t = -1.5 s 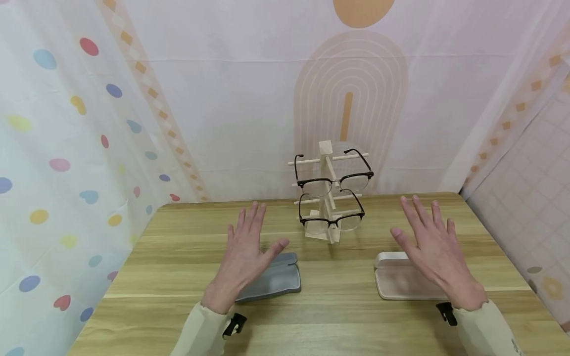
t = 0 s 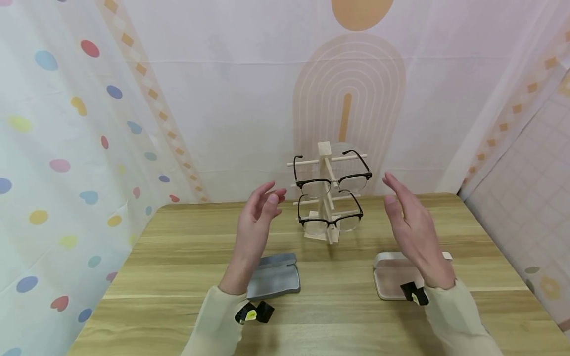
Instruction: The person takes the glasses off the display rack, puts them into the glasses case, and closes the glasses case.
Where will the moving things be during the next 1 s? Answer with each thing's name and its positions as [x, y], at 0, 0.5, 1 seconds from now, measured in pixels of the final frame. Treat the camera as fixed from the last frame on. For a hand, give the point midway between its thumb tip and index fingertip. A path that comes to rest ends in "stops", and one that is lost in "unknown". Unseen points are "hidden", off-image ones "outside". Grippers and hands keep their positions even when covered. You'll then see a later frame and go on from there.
left hand: [263, 188] [269, 181] [276, 177]
right hand: [372, 184] [371, 175] [366, 167]

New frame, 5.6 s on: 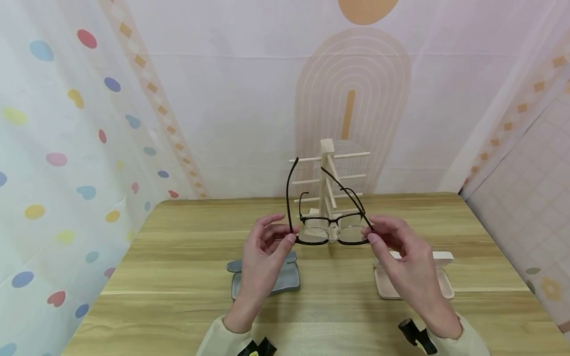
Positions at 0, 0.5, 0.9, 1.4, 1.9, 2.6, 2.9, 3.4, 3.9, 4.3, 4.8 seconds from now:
left hand: [278, 227] [279, 232] [278, 233] [277, 233] [276, 235] [276, 235] [276, 236] [278, 236] [281, 237] [281, 239] [284, 242]
right hand: [355, 229] [352, 237] [351, 238] [349, 240] [347, 242] stops

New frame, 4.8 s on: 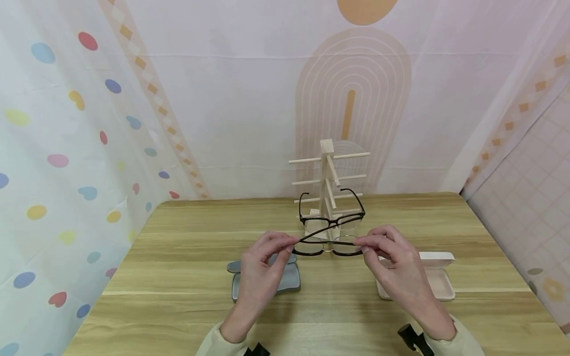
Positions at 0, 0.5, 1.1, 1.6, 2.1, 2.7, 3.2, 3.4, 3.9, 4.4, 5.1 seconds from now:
black thick-framed glasses: [328, 249] [329, 250] [328, 251] [319, 252] [306, 256] [291, 261] [277, 266] [272, 268] [267, 276] stops
left hand: [284, 243] [286, 245] [285, 248] [275, 250] [261, 258] [247, 266] [233, 267] [229, 269] [223, 275] stops
right hand: [347, 246] [348, 245] [346, 246] [338, 248] [323, 252] [308, 256] [293, 262] [288, 264] [282, 270] stops

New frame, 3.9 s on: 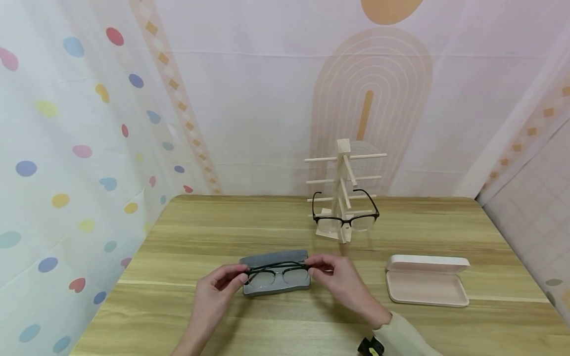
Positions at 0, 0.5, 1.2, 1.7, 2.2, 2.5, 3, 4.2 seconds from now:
left hand: [236, 270] [235, 274] [236, 274] [236, 275] [237, 274] [237, 273] [239, 274] [237, 251]
right hand: [293, 267] [291, 267] [289, 269] [288, 271] [290, 269] [292, 271] [291, 272] [288, 252]

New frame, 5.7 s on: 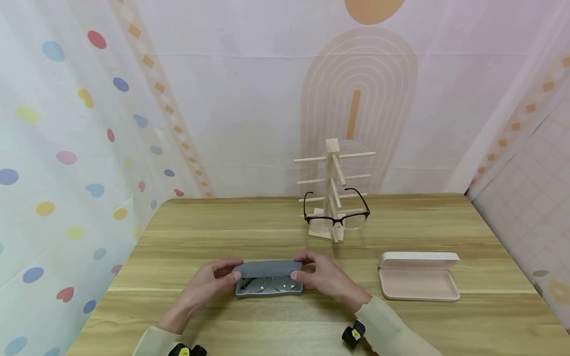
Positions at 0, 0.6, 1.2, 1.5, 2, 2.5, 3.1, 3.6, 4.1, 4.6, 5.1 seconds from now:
left hand: [230, 266] [232, 272] [232, 273] [232, 274] [233, 277] [234, 257] [252, 245] [268, 234] [280, 222] [287, 213] [289, 210]
right hand: [280, 267] [279, 274] [280, 277] [280, 277] [280, 279] [287, 266] [324, 246] [347, 228] [356, 212] [356, 203] [356, 199]

